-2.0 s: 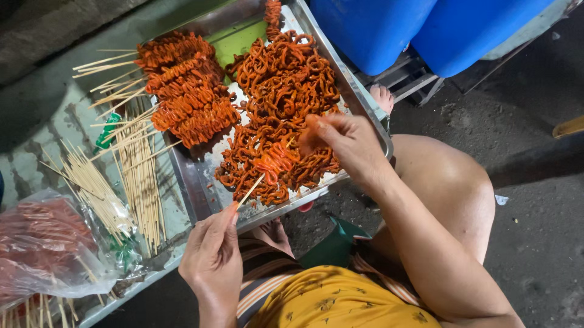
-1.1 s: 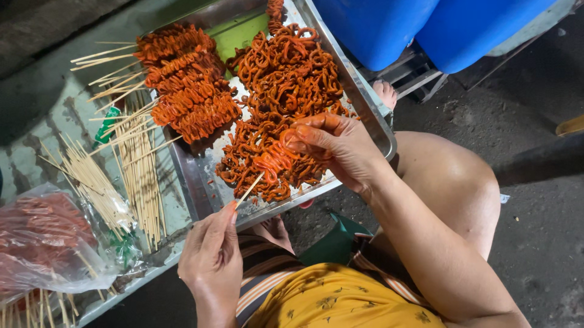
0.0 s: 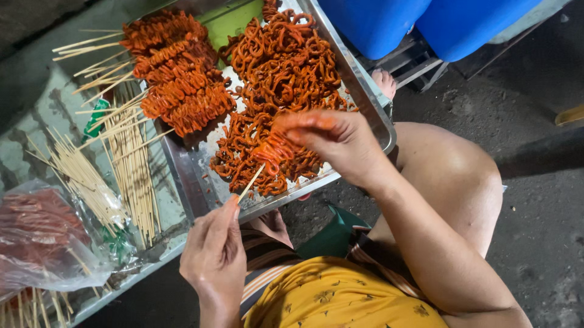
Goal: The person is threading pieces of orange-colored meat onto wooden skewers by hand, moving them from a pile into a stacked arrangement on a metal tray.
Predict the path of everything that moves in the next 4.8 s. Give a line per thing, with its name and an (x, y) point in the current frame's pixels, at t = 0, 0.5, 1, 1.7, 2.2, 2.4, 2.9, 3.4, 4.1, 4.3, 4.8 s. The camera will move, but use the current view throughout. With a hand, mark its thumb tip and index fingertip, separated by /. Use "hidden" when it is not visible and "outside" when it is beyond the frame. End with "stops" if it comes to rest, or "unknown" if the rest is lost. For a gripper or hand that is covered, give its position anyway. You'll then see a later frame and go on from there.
wooden skewer with folded orange meat: (268, 159) (272, 161) (268, 158) (269, 159) (275, 161) (283, 165) (270, 162) stops
right hand: (294, 137)/(282, 121) (301, 119)/(295, 114) (306, 123)/(300, 114) (308, 124)/(302, 115) (313, 109)/(294, 106) (304, 118)/(286, 122) (307, 124)/(302, 110) (305, 131)/(300, 110) (305, 130)/(304, 112) (305, 132)/(304, 113) (302, 133)/(301, 117)

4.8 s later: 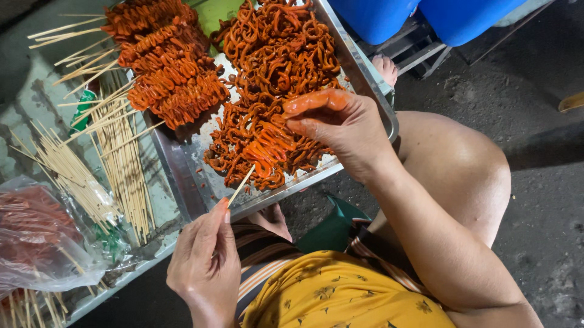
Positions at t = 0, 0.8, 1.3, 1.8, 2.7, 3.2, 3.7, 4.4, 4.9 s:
wooden skewer with folded orange meat: (261, 158) (267, 161) (268, 158) (269, 149) (272, 153) (273, 153) (270, 145) (268, 147) (274, 148)
left hand: (224, 212)/(220, 201) (230, 215)/(223, 203) (234, 214)/(228, 200) (243, 204)/(236, 194) (249, 203)/(242, 189) (254, 203)/(246, 190) (254, 193)/(246, 185) stops
right hand: (296, 127)/(295, 110) (304, 131)/(297, 101) (295, 123)/(279, 115) (292, 141)/(276, 110) (298, 115)/(283, 99) (291, 124)/(277, 117) (271, 149)/(258, 144) (264, 167)/(261, 143) (274, 160)/(267, 141)

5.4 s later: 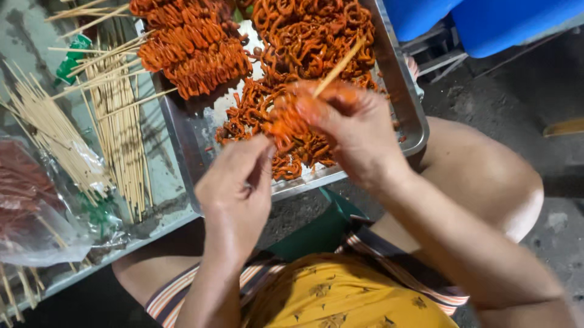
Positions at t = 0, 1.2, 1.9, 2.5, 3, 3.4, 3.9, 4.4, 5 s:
wooden skewer with folded orange meat: (301, 111) (215, 107) (198, 103) (204, 107) (202, 104) (202, 106) (205, 105) (221, 113) (253, 132)
strand of orange meat: hidden hidden hidden hidden hidden hidden (325, 94) (334, 88) (319, 78)
left hand: (269, 153)/(266, 142) (190, 149)/(183, 144) (170, 149)/(160, 144) (179, 149)/(172, 147) (178, 150)/(169, 143) (175, 151)/(168, 148) (178, 151)/(172, 148) (191, 156)/(184, 150) (219, 169)/(212, 162)
right hand: (308, 109)/(301, 94) (320, 96)/(320, 84) (339, 104)/(326, 88) (285, 99)/(283, 86) (283, 86)/(285, 78) (305, 95)/(297, 80) (325, 96)/(317, 81) (339, 90)/(330, 74) (335, 79)/(333, 59)

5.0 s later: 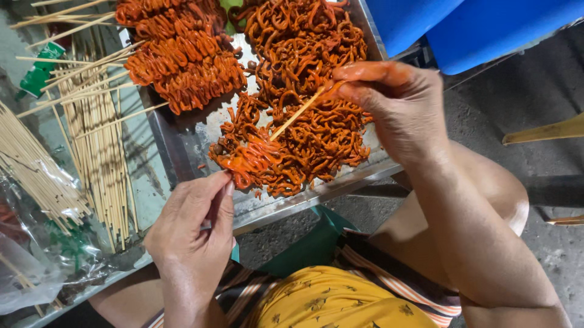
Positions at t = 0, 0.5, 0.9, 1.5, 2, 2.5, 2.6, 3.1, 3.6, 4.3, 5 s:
wooden skewer with folded orange meat: (266, 145) (271, 148) (270, 148) (272, 149) (270, 147) (268, 146) (267, 146) (267, 149) (265, 148) (270, 146) (239, 135)
strand of orange meat: (334, 89) (333, 93) (332, 95) (325, 98) (326, 98) (323, 95) (323, 94) (324, 95) (321, 95) (319, 101) (311, 92)
left hand: (229, 185)/(223, 177) (230, 189)/(225, 180) (232, 189)/(226, 181) (234, 197)/(228, 184) (231, 194)/(225, 182) (227, 197)/(224, 180) (226, 196)/(221, 177) (227, 196)/(222, 181) (223, 194)/(217, 180) (231, 190)/(227, 174) (206, 184)/(193, 174)
right hand: (351, 91)/(350, 71) (345, 82)/(339, 74) (344, 87)/(338, 77) (340, 90)/(335, 76) (342, 91)/(338, 78) (339, 97)/(338, 83) (343, 97)/(339, 81) (344, 88)/(337, 78) (340, 90)/(332, 81) (332, 97)/(319, 92) (352, 108)/(351, 98)

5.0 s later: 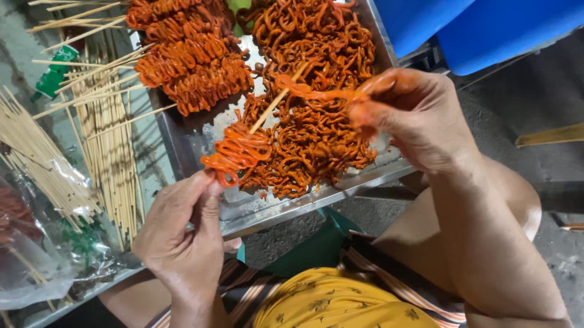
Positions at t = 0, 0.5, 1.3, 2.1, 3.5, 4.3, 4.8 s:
wooden skewer with folded orange meat: (248, 136) (275, 145) (275, 152) (276, 149) (246, 132) (287, 146) (283, 149)
strand of orange meat: (319, 94) (330, 97) (328, 105) (327, 100) (290, 89) (335, 100) (328, 104)
left hand: (215, 185)/(203, 175) (236, 186)/(228, 177) (235, 200)/(230, 183) (237, 194)/(231, 182) (213, 182)/(203, 177) (247, 188)/(242, 180) (239, 200)/(238, 180)
right hand: (360, 109)/(359, 99) (364, 90)/(359, 79) (351, 101)/(349, 81) (351, 96)/(350, 81) (342, 126)/(335, 112) (370, 90)/(361, 77) (360, 96)/(357, 77)

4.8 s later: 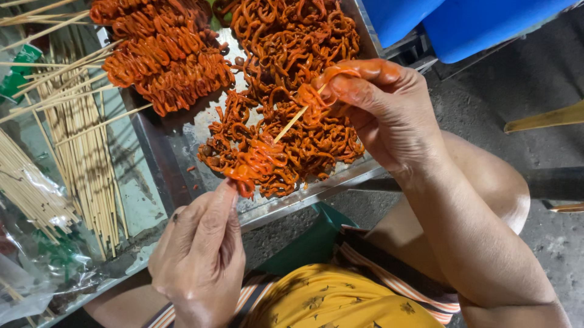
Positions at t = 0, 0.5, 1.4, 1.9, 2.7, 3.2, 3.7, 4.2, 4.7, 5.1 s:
left hand: (227, 199)/(224, 179) (226, 191)/(220, 180) (224, 194)/(221, 177) (225, 190)/(218, 181) (234, 187)/(229, 177) (230, 187)/(225, 179) (227, 194)/(222, 179) (229, 194)/(223, 180) (223, 194)/(216, 182) (224, 191)/(217, 178)
right hand: (349, 89)/(346, 69) (353, 81)/(339, 63) (348, 92)/(342, 77) (334, 108)/(321, 83) (362, 71)/(353, 51) (359, 82)/(352, 64) (350, 88)/(347, 68) (345, 85)/(342, 69) (348, 85)/(336, 69) (355, 76)/(344, 64)

